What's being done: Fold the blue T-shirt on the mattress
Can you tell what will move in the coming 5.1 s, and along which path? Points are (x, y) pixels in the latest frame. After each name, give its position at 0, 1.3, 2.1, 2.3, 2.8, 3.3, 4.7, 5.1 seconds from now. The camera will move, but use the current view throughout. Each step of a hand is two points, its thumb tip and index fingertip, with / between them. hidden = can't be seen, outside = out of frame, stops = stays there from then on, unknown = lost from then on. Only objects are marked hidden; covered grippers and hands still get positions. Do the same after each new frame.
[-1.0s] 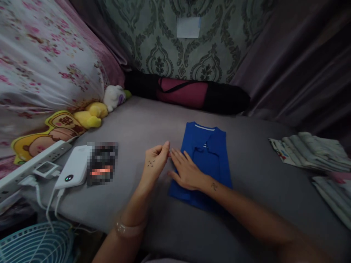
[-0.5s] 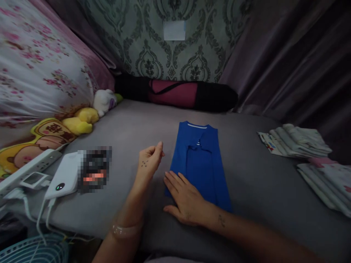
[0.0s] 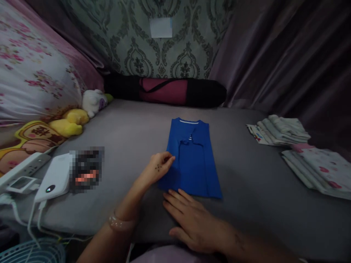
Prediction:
blue T-shirt: (191, 158) (191, 158) (194, 149) (193, 144) (191, 143) stops
left hand: (175, 158)/(173, 165) (158, 178)/(169, 178) unknown
right hand: (171, 236)/(162, 205) (222, 199)/(214, 184) (224, 169)/(215, 169) (220, 149)/(214, 152) (210, 150)/(208, 145) (207, 153)/(207, 143) (198, 161)/(192, 147) (192, 160)/(186, 147)

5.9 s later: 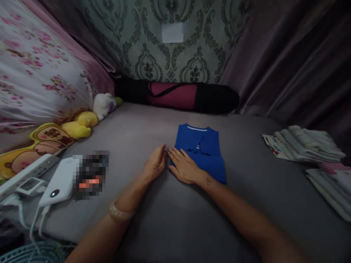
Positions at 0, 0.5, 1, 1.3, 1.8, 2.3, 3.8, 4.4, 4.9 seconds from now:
blue T-shirt: (199, 153) (199, 153) (199, 153) (200, 153) (200, 154) (202, 172) (201, 157) stops
left hand: (165, 154)/(167, 146) (179, 172)/(180, 156) (172, 169)/(183, 164) (177, 165)/(183, 159) (171, 163)/(184, 157) (167, 180)/(181, 175) (179, 142)/(177, 146) (178, 142)/(175, 143) (194, 151)/(193, 143)
right hand: (168, 167)/(167, 153) (188, 182)/(184, 162) (228, 183)/(214, 169) (217, 181)/(213, 165) (228, 175)/(213, 160) (242, 200)/(218, 181) (222, 151)/(221, 153) (224, 152)/(223, 155) (195, 152)/(194, 145)

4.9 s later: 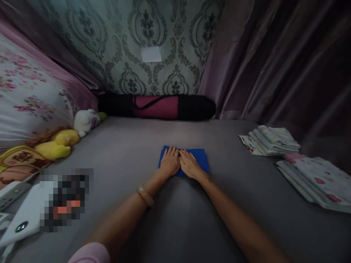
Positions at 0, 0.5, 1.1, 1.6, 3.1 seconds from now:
left hand: (179, 157)/(178, 150) (175, 156)/(170, 147) (171, 157)/(167, 149) (167, 158)/(165, 151) (154, 154)/(158, 151)
right hand: (180, 158)/(179, 151) (185, 157)/(188, 150) (200, 157)/(204, 150) (191, 159)/(194, 151) (159, 160)/(162, 150)

